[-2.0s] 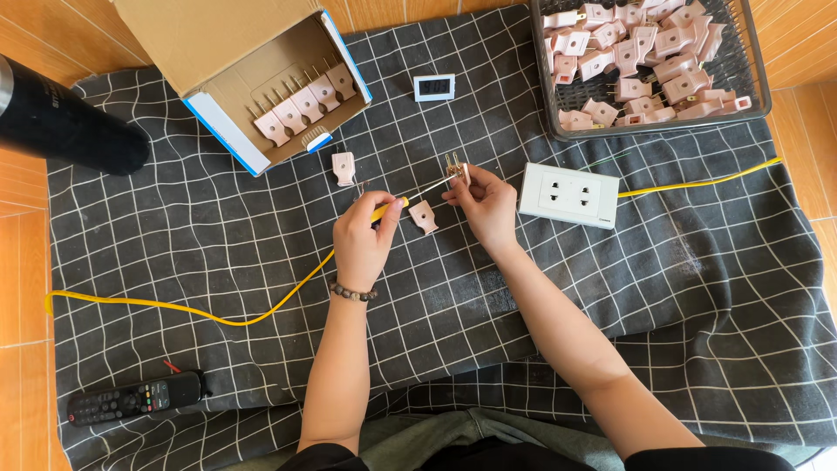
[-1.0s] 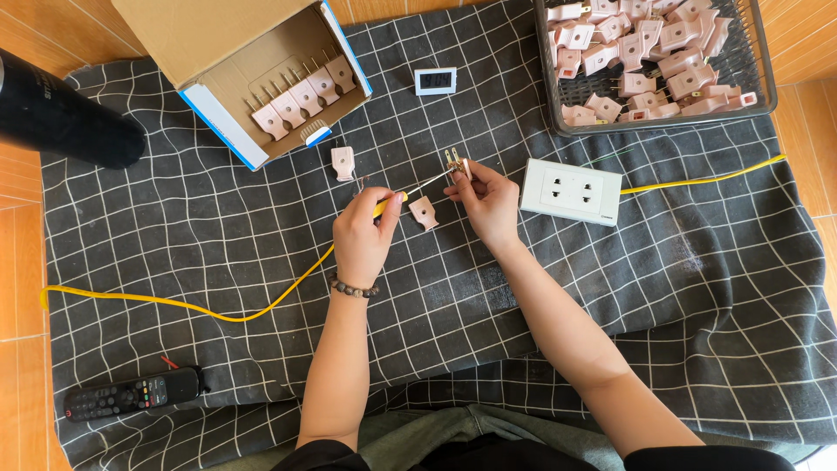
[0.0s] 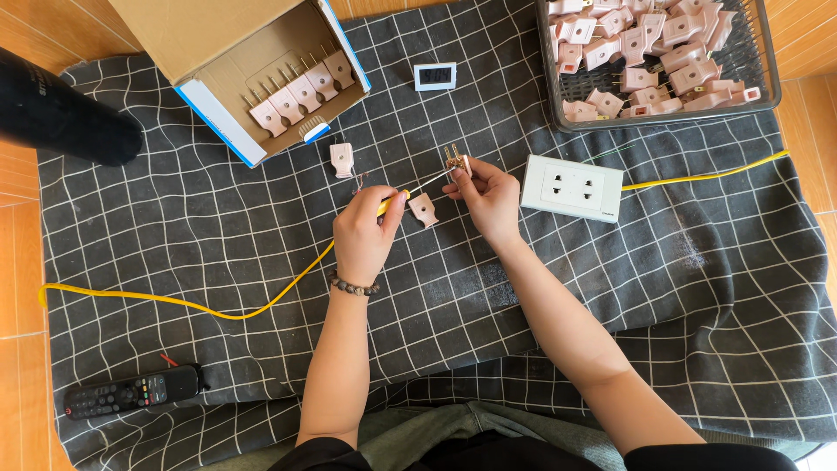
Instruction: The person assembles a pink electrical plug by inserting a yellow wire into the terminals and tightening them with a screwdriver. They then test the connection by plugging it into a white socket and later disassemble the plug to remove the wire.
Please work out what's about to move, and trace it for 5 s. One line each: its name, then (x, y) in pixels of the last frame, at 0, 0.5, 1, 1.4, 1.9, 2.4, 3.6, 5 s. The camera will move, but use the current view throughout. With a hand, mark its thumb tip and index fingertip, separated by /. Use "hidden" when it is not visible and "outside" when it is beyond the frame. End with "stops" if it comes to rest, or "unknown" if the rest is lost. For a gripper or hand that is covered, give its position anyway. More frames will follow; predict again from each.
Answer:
pink plug body half: (462, 165) (460, 167) (461, 166) (465, 163) (470, 158) (466, 159) (468, 165) (446, 190)
yellow wire: (222, 315) (222, 315) (222, 315) (222, 315) (222, 315) (222, 315) (222, 315) (212, 263)
left hand: (404, 196)/(395, 193) (403, 195)/(396, 195) (402, 196)/(395, 196) (403, 200)/(406, 183) (412, 200)/(412, 185) (397, 192)/(400, 194) (388, 184)/(383, 177) (396, 184)/(392, 178)
right hand: (456, 170)/(457, 158) (455, 171)/(457, 159) (455, 169)/(456, 159) (461, 166)/(465, 154) (470, 163)/(475, 149) (464, 166)/(470, 150) (467, 167)/(470, 145) (448, 181)/(453, 175)

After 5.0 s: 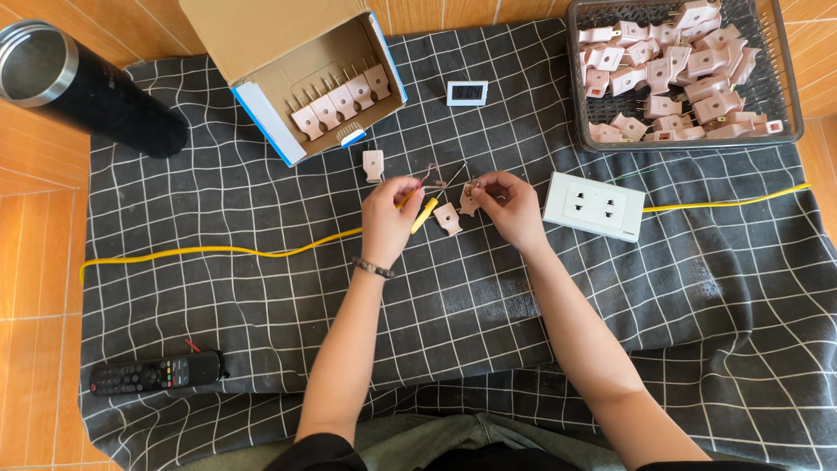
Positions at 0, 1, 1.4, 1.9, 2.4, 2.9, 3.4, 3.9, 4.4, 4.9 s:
yellow-handled screwdriver: (425, 213) (425, 213) (425, 213) (425, 213) (425, 213) (425, 213) (425, 213) (425, 213) (382, 187) (375, 216)
brass plug prong: hidden (452, 203) (455, 204) (452, 207) (450, 219) (451, 219) (456, 223) (451, 224) (452, 212) (452, 208)
left hand: (421, 191)/(418, 185) (446, 212)/(438, 214) (445, 211)/(437, 215) (448, 217)/(443, 200) (440, 214)/(443, 214) (438, 215)/(442, 218) (451, 228)/(448, 232) (417, 216)/(414, 198) (378, 191)/(379, 179) (381, 217)/(381, 212)
right hand: (471, 191)/(476, 186) (464, 199)/(464, 193) (458, 203)/(460, 196) (459, 211)/(462, 204) (449, 225)/(450, 218) (450, 222)/(454, 220) (458, 221)/(462, 220) (451, 226)/(453, 224) (454, 211)/(454, 205) (457, 204)/(456, 198)

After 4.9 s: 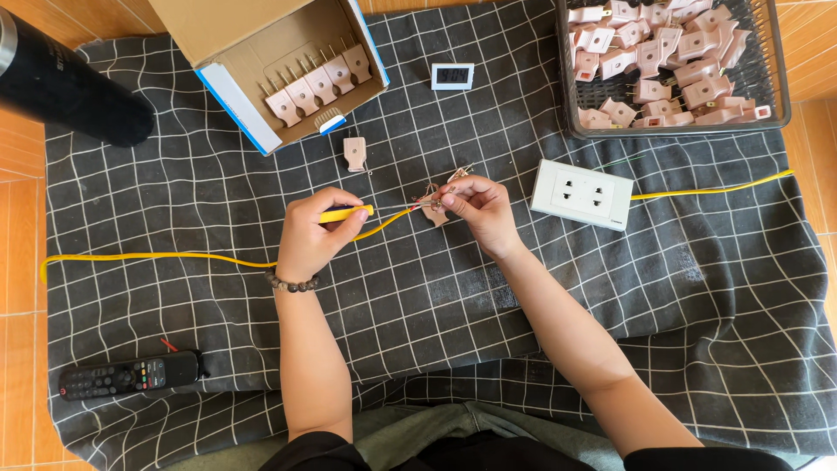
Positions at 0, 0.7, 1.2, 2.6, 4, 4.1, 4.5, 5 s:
yellow-handled screwdriver: (353, 212) (352, 210) (359, 205) (367, 199) stops
left hand: (364, 208)/(364, 203) (362, 211)/(363, 201) (363, 203)/(370, 202) (365, 202)/(377, 180) (418, 201)/(418, 193) (420, 201)/(419, 193) stops
right hand: (443, 194)/(442, 187) (443, 194)/(443, 186) (441, 195)/(443, 188) (440, 193)/(446, 188) (477, 170)/(469, 152) (475, 170)/(468, 158) (467, 182)/(460, 167) (464, 182)/(464, 178)

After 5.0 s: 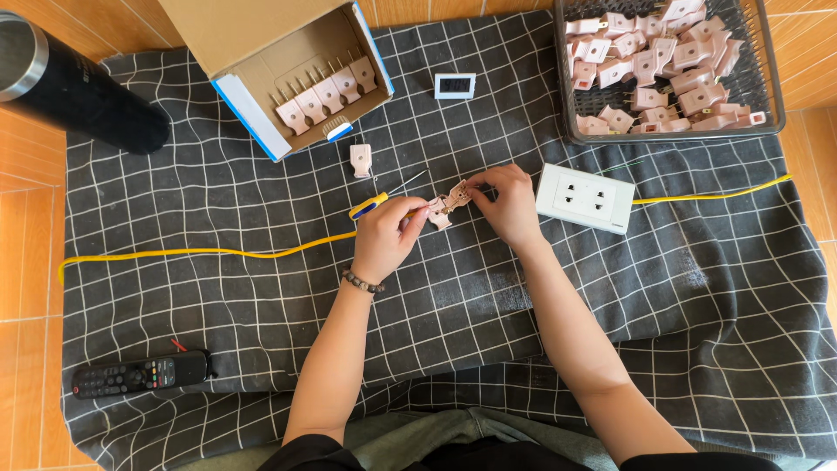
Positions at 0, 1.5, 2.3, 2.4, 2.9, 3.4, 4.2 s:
brass plug prong: (446, 205) (449, 231) (449, 232) (449, 232) (444, 233) (441, 236) (448, 244)
left hand: (428, 210)/(426, 203) (436, 223)/(434, 221) (437, 224)/(439, 217) (439, 223)/(441, 217) (437, 224)/(437, 220) (436, 222)/(437, 218) (437, 222)/(440, 226)
right hand: (467, 189)/(467, 185) (452, 210)/(446, 202) (450, 210)/(445, 202) (449, 210)/(444, 202) (447, 212)/(443, 206) (447, 220)/(446, 211) (450, 205)/(449, 200)

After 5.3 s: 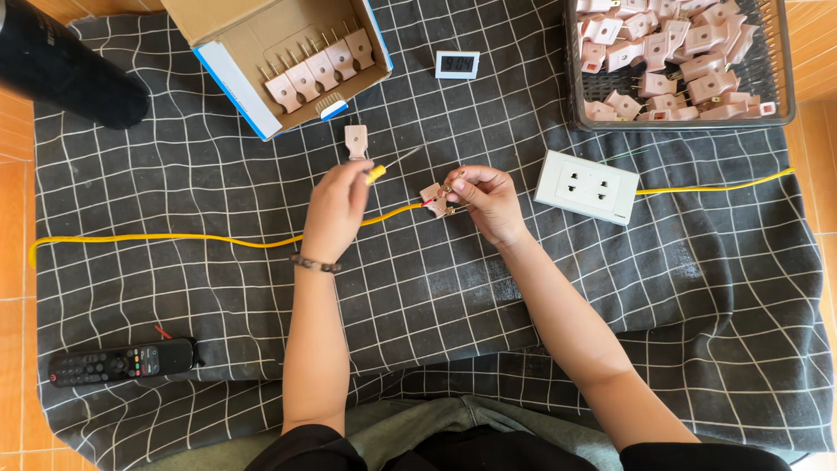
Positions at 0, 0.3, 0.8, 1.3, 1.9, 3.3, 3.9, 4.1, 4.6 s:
yellow-handled screwdriver: (374, 174) (359, 196) (362, 197) (369, 199) (375, 191) stops
left hand: (360, 179)/(371, 164) (372, 188)/(372, 189) (374, 192)/(374, 188) (378, 200)/(391, 192) (371, 195)/(383, 179) (424, 198)/(422, 197) (435, 204)/(437, 204) (421, 191)/(420, 190) (428, 193)/(419, 194)
right hand: (453, 179)/(454, 174) (452, 180)/(452, 175) (447, 186)/(448, 180) (448, 182)/(450, 179) (459, 174)/(461, 172) (461, 195)/(461, 169) (468, 175)/(448, 155) (459, 172)/(435, 161) (444, 185)/(429, 165)

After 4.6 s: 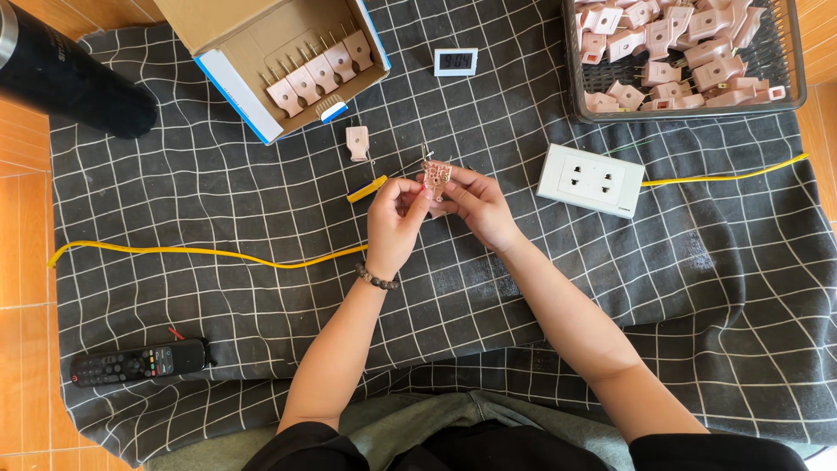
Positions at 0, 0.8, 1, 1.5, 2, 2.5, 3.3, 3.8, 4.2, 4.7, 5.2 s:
pink plug body half: (437, 179) (436, 179) (437, 180) (439, 184) (450, 180) (449, 177) (450, 177) (446, 181) (428, 205) (428, 209) (427, 212)
yellow wire: (241, 256) (244, 258) (244, 258) (246, 259) (247, 244) (249, 248) (257, 248) (261, 261) (261, 277) stops
left hand: (429, 191)/(420, 192) (427, 192)/(420, 194) (429, 195)/(422, 195) (430, 194)/(422, 191) (429, 201)/(423, 196) (431, 206)/(425, 198) (441, 214)/(436, 212) (439, 210)/(435, 217) (411, 187)/(418, 183) (414, 193)/(419, 188) (414, 191)/(421, 199)
right hand: (444, 182)/(429, 163) (440, 188)/(430, 168) (439, 188)/(434, 169) (436, 186)/(429, 175) (459, 167)/(444, 168) (456, 169)/(447, 163) (457, 168)/(447, 161) (450, 172)/(438, 168) (427, 193)/(412, 195) (430, 198)/(414, 200) (429, 202)/(414, 207)

